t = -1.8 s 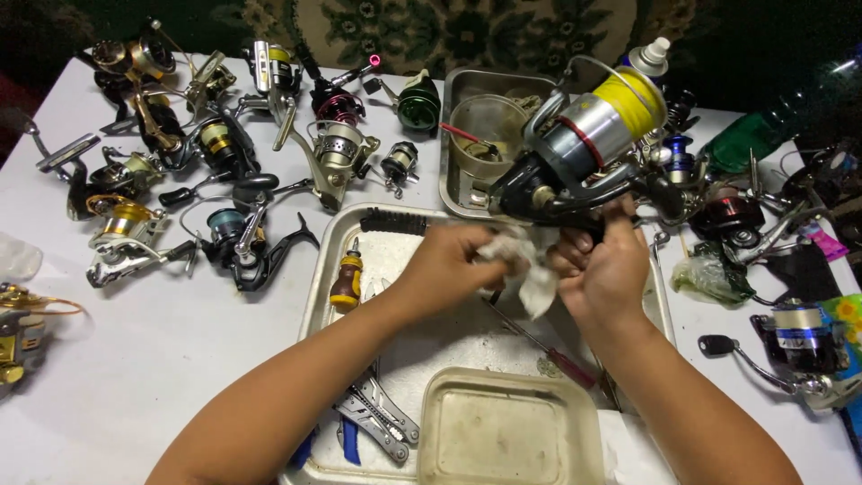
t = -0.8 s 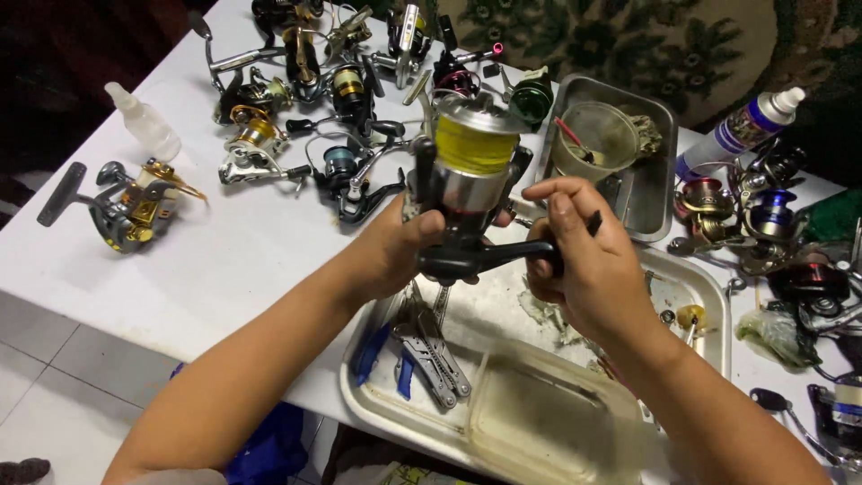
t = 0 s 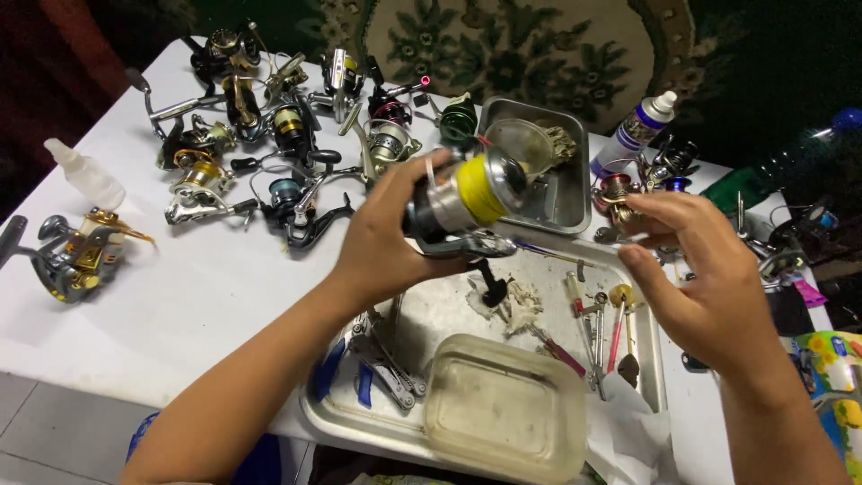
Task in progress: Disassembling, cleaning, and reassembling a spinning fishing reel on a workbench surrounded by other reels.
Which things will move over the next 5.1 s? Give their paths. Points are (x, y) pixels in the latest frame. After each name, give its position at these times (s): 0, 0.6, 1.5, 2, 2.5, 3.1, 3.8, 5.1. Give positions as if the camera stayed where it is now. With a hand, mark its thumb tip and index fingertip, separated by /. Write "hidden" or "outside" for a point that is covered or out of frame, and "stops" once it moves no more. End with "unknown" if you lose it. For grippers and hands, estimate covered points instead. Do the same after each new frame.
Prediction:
spinning reel with yellow line: (447, 209) (495, 206) (620, 248) (643, 244) (646, 248) (662, 230) (674, 230) (712, 230)
left hand: (472, 262)/(444, 156) (475, 220)/(519, 206) (541, 238)/(552, 223) (538, 323)/(554, 314) (522, 270)/(536, 268) (551, 325)/(562, 311) (549, 240)/(558, 234) (503, 291)/(513, 277)
right hand: (625, 250)/(628, 204) (648, 264)/(599, 240) (723, 227)/(686, 263) (781, 236)/(736, 276) (774, 243)/(735, 288) (771, 277)/(718, 315) (768, 312)/(725, 358) (837, 326)/(772, 363)

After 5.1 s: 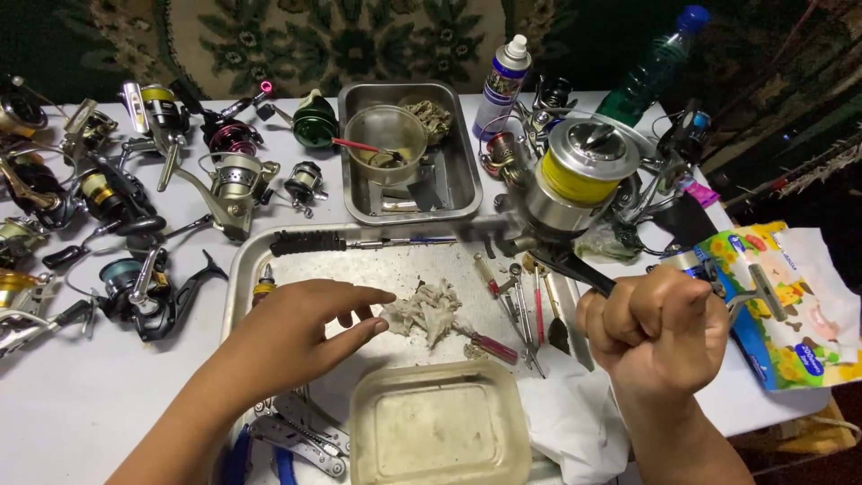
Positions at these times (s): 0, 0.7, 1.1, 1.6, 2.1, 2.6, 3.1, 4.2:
spinning reel with yellow line: (563, 202) (569, 198) (560, 202) (530, 216) (510, 227) (550, 212) (608, 186) (649, 136)
left hand: (381, 329)/(393, 304) (376, 330)/(393, 304) (401, 337)/(409, 268) (444, 355)/(455, 327) (434, 346)/(422, 347) (360, 315)/(382, 261) (285, 293)/(295, 291) (283, 301)/(284, 296)
right hand: (699, 286)/(655, 331) (712, 282)/(662, 327) (695, 285)/(648, 329) (632, 272)/(601, 316) (612, 261)/(586, 305) (680, 284)/(631, 323) (783, 260)/(702, 300) outside/(758, 256)

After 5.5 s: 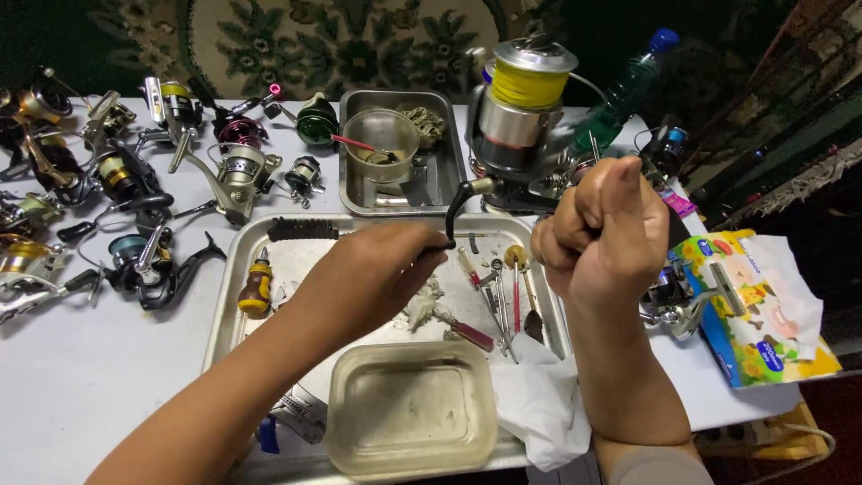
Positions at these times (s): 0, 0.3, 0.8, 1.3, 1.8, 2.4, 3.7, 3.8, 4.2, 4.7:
spinning reel with yellow line: (513, 135) (511, 137) (524, 137) (386, 234) (292, 199) (299, 211) (298, 211) (295, 207) (298, 209) (320, 215)
dirty white rag: (423, 304) (423, 304) (423, 304) (423, 304) (423, 304) (358, 274) (343, 287) (366, 288) (366, 254) (358, 262)
left hand: (440, 261)/(436, 251) (458, 231)/(455, 207) (406, 215)/(398, 193) (359, 277)/(385, 180) (304, 195)/(309, 177) (304, 212)/(304, 183) (303, 201)/(302, 193) (289, 202)/(296, 199) (276, 197)/(313, 204) (297, 224)/(306, 214)
right hand: (634, 163)/(592, 218) (623, 174)/(586, 228) (686, 206)/(629, 256) (536, 201)/(529, 261) (423, 271)/(410, 255) (368, 252)/(370, 247) (334, 253)/(340, 254) (364, 262)/(369, 269) (368, 219)/(368, 214) (407, 222)/(362, 213)

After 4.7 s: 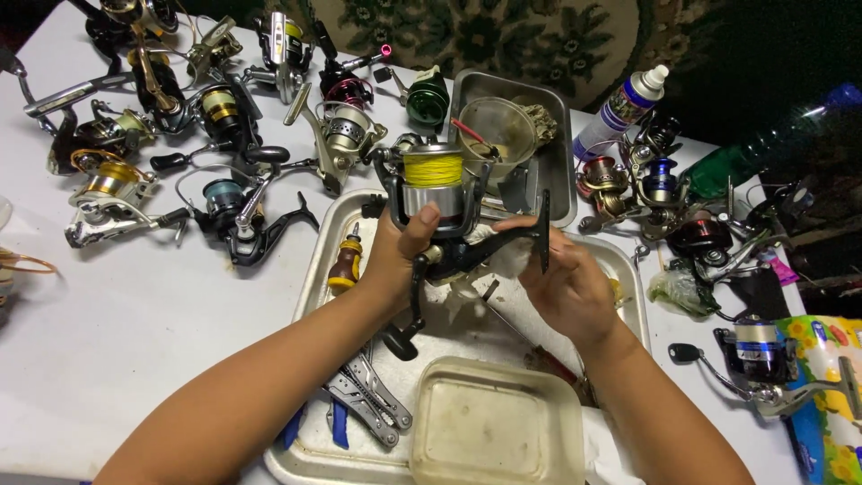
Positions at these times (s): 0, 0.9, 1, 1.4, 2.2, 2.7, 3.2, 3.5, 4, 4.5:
spinning reel with yellow line: (438, 209) (435, 202) (436, 205) (441, 213) (450, 220) (454, 212) (459, 217) (454, 209) (454, 208) (464, 209)
dirty white rag: (474, 272) (483, 237) (469, 256) (468, 264) (476, 270) (471, 261) (463, 275) (468, 267) (481, 265) (493, 267)
left hand: (417, 215)/(419, 203) (445, 203)/(442, 186) (449, 204)/(448, 187) (455, 213)/(448, 191) (472, 219)/(447, 205) (469, 206)/(450, 208) (465, 209)/(448, 221) (464, 201)/(446, 210) (466, 200)/(449, 197) (466, 212)/(470, 213)
right hand: (555, 248)/(497, 223) (478, 276)/(518, 231) (447, 292)/(477, 226) (472, 260)/(472, 256) (469, 265)/(482, 269) (464, 271)/(469, 253) (464, 280)/(467, 277) (464, 276)/(469, 265) (481, 275)/(483, 268) (495, 278)/(498, 264)

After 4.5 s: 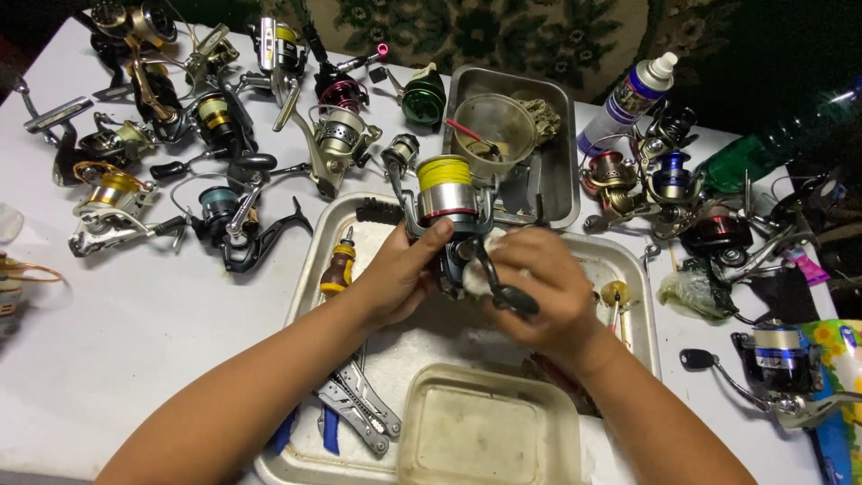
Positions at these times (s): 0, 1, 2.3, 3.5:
spinning reel with yellow line: (450, 216) (429, 202) (447, 242) (495, 275)
dirty white rag: (478, 276) (481, 248) (511, 257) (585, 239)
left hand: (450, 219)/(459, 219) (433, 213)/(435, 206) (483, 257)/(476, 213) (497, 299)/(498, 247)
right hand: (475, 290)/(479, 274) (472, 267)/(479, 258) (475, 251)/(464, 235) (568, 216)/(556, 208)

